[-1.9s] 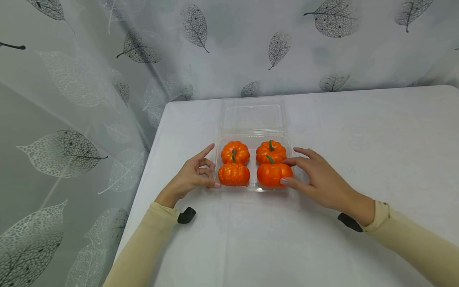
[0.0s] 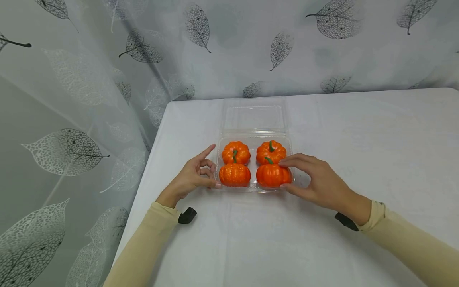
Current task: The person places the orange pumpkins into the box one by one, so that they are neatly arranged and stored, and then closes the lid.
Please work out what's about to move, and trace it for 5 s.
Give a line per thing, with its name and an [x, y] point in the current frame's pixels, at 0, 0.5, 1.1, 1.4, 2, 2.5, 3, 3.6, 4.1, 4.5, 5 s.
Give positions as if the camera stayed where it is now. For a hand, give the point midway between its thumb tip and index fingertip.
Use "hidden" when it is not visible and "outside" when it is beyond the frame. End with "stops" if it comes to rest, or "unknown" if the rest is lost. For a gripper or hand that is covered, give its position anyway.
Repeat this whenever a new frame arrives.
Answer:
right hand: [283, 177] [278, 179] [276, 178] [276, 179] [280, 177] [287, 167] [285, 133] [296, 76] [317, 78] [317, 96] [307, 101]

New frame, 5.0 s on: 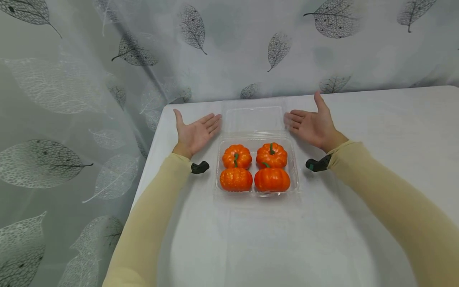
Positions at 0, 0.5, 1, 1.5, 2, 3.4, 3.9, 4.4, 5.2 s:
clear plastic hinged box: [256, 151] [256, 151] [255, 146] [255, 151] [255, 159] [255, 165] stops
left hand: [197, 111] [197, 108] [191, 99] [192, 103] [204, 132] [217, 191] [218, 191] stops
right hand: [306, 102] [307, 98] [313, 88] [317, 100] [306, 129] [303, 188] [302, 197] stops

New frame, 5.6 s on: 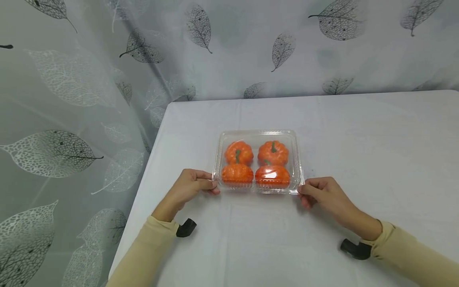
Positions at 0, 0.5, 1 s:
left hand: [219, 183] [211, 169] [204, 139]
right hand: [301, 195] [308, 190] [319, 159]

